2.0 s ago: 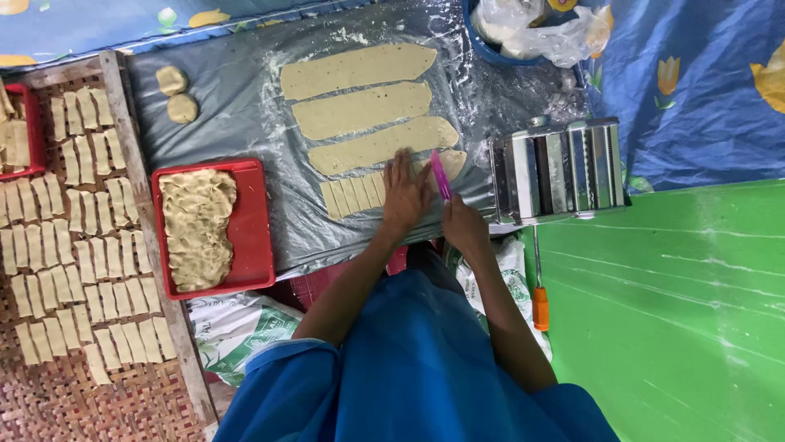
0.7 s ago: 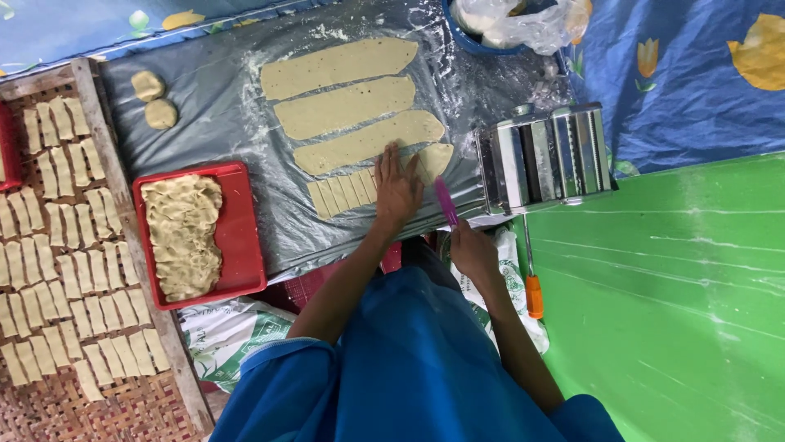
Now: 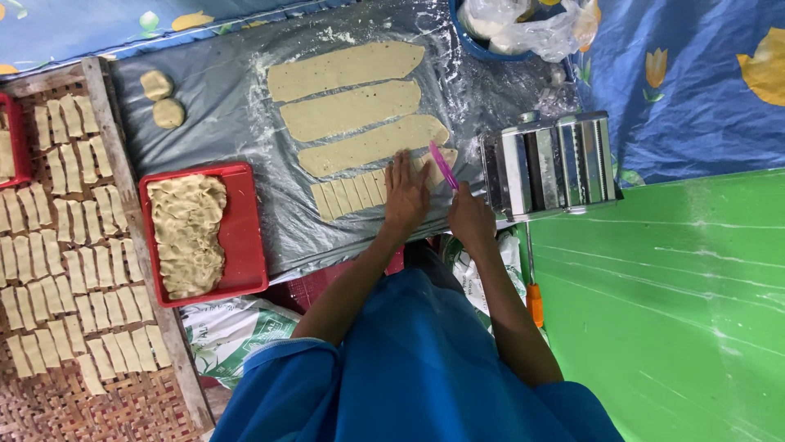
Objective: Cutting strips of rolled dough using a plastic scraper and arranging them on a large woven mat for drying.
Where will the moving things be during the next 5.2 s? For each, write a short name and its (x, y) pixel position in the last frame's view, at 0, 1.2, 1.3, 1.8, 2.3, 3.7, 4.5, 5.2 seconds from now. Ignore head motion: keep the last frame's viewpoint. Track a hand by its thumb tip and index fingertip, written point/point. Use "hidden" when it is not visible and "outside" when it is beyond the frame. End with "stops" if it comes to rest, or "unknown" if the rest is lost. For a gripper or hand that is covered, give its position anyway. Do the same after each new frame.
pink plastic scraper: (446, 171) (471, 204) (472, 193) (457, 173) (458, 177) (472, 207) (399, 241) (362, 260)
left hand: (426, 188)/(430, 164) (430, 179)/(434, 158) (431, 181)/(436, 161) (440, 185)/(444, 162) (443, 182)/(444, 160) (459, 161)/(459, 158) (334, 231)/(324, 227) (230, 266)/(229, 266)
right hand: (456, 196)/(461, 186) (479, 228)/(480, 226) (481, 218)/(480, 213) (466, 197)/(468, 196) (463, 207)/(468, 203) (475, 232)/(469, 235) (407, 254)/(409, 244) (380, 279)/(384, 273)

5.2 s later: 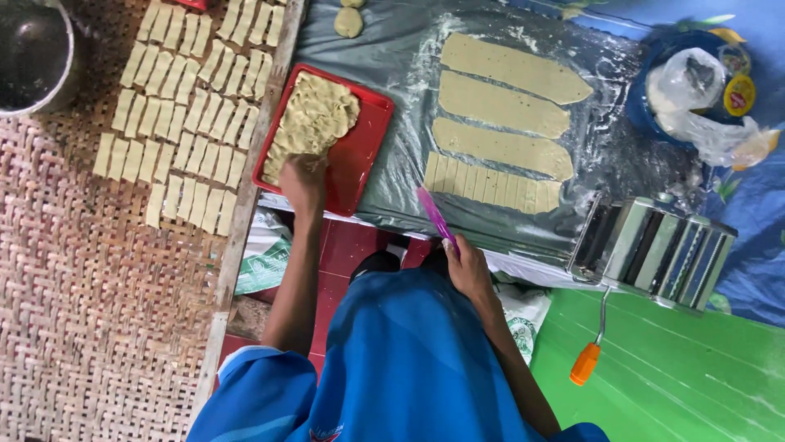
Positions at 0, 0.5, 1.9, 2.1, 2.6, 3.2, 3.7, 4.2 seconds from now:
pink plastic scraper: (438, 220) (561, 220) (569, 219) (578, 224) (577, 240) (488, 212) (426, 204) (456, 175)
small dough scrap: hidden hidden hidden hidden hidden (437, 190) (320, 147) hidden
left hand: (325, 160)/(324, 160) (351, 178)/(349, 171) (547, 209)/(554, 191) (553, 206)/(561, 192) (588, 196)/(592, 213) (443, 183)/(437, 172) (318, 147)/(316, 144) (330, 164)/(315, 156)
right hand: (446, 244)/(449, 242) (551, 246)/(551, 243) (556, 246)/(563, 246) (563, 249)/(560, 249) (564, 265)/(550, 261) (491, 239)/(478, 242) (435, 229)/(424, 233) (451, 219)/(451, 212)

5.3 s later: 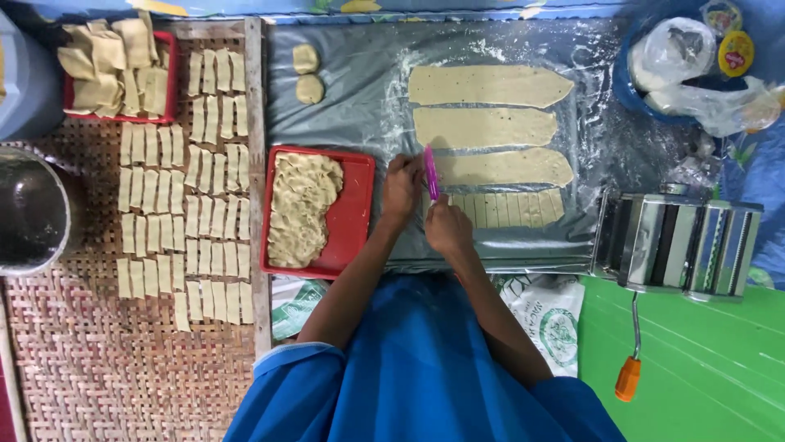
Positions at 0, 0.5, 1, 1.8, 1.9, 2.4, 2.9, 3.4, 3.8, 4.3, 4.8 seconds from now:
pink plastic scraper: (432, 177) (434, 192) (443, 212) (454, 192) (452, 191) (436, 179) (453, 180) (449, 178) (445, 176) (448, 176) (449, 183)
thin dough trimming: hidden hidden hidden (375, 183) (335, 195) hidden hidden hidden hidden hidden hidden
left hand: (422, 172)/(422, 169) (424, 177)/(424, 171) (431, 177)/(431, 165) (367, 185)/(368, 179) (326, 202)/(326, 194) (317, 231)/(307, 226) (356, 222)/(321, 212) (365, 211)/(326, 206) (414, 196)/(417, 185) (434, 179)/(437, 159) (439, 180)/(439, 160)
right hand: (431, 207)/(442, 201) (432, 226)/(443, 221) (442, 241)/(451, 242) (461, 221)/(451, 228) (459, 220)/(451, 228) (448, 209)/(439, 216) (457, 208)/(454, 211) (453, 206)/(452, 206) (446, 201)/(450, 201) (446, 207)/(455, 201) (448, 215)/(458, 208)

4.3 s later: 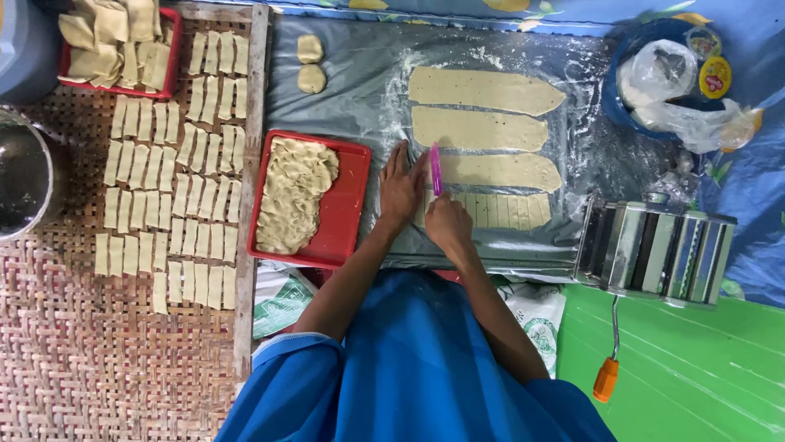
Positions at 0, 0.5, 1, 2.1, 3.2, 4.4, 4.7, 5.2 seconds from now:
pink plastic scraper: (437, 173) (438, 180) (440, 201) (441, 197) (445, 176) (445, 201) (446, 205) (445, 173)
left hand: (423, 174)/(428, 155) (428, 176)/(430, 156) (428, 177)/(428, 155) (427, 178)/(426, 151) (438, 181)/(437, 157) stops
right hand: (433, 202)/(443, 199) (435, 210)/(445, 205) (434, 231)/(441, 236) (438, 225)/(443, 231) (444, 201)/(450, 201) (442, 228)/(448, 232) (443, 231)/(449, 237) (444, 200)/(447, 203)

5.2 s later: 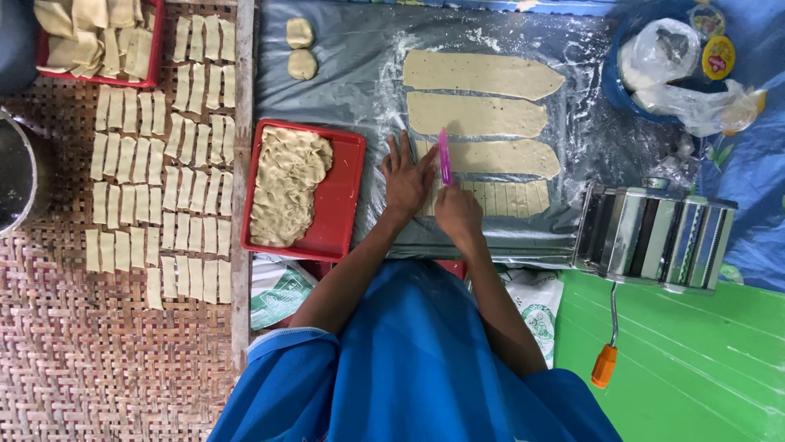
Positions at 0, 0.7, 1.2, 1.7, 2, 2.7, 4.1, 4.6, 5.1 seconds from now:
pink plastic scraper: (445, 161) (449, 167) (448, 167) (454, 196) (452, 191) (465, 174) (464, 187) (467, 198) (465, 173)
left hand: (435, 170)/(437, 147) (441, 173)/(441, 146) (443, 175)/(441, 148) (444, 176)/(444, 149) (440, 174)/(441, 150) (441, 173)/(445, 150) (451, 177)/(455, 152) stops
right hand: (445, 189)/(447, 192) (447, 190)/(455, 197) (443, 196)/(449, 200) (447, 228)/(455, 233) (450, 218)/(454, 225) (466, 199)/(468, 204) (464, 214)/(467, 219) (466, 225)/(470, 231) (463, 198)/(467, 205)

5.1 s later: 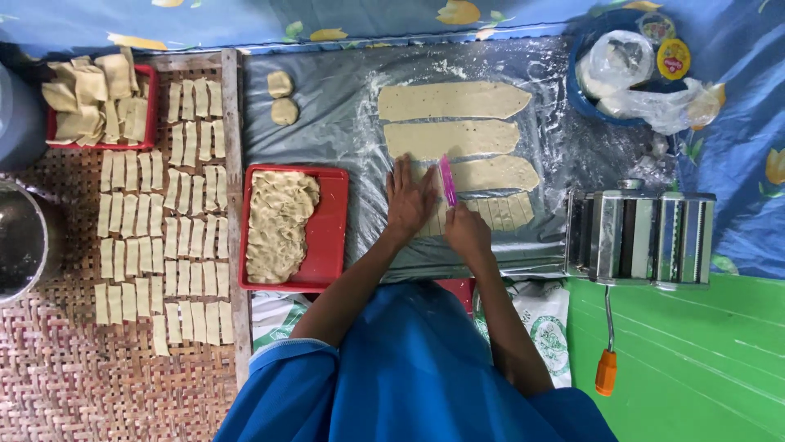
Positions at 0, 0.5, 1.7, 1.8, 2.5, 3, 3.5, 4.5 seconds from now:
pink plastic scraper: (449, 185) (464, 198) (459, 187) (458, 187) (461, 206) (464, 211) (468, 182) (478, 178)
left hand: (435, 193)/(434, 169) (432, 174)/(429, 168) (446, 188)/(449, 177) (446, 188)/(448, 177) (445, 188)/(450, 175) (443, 188)/(449, 173) (432, 197)/(436, 181) (463, 199)/(465, 177)
right hand: (450, 209)/(455, 216) (467, 223)/(465, 227) (464, 214)/(467, 215) (463, 214)/(468, 216) (462, 232)/(467, 239) (466, 236)/(471, 245) (473, 206)/(477, 211) (485, 201)/(485, 205)

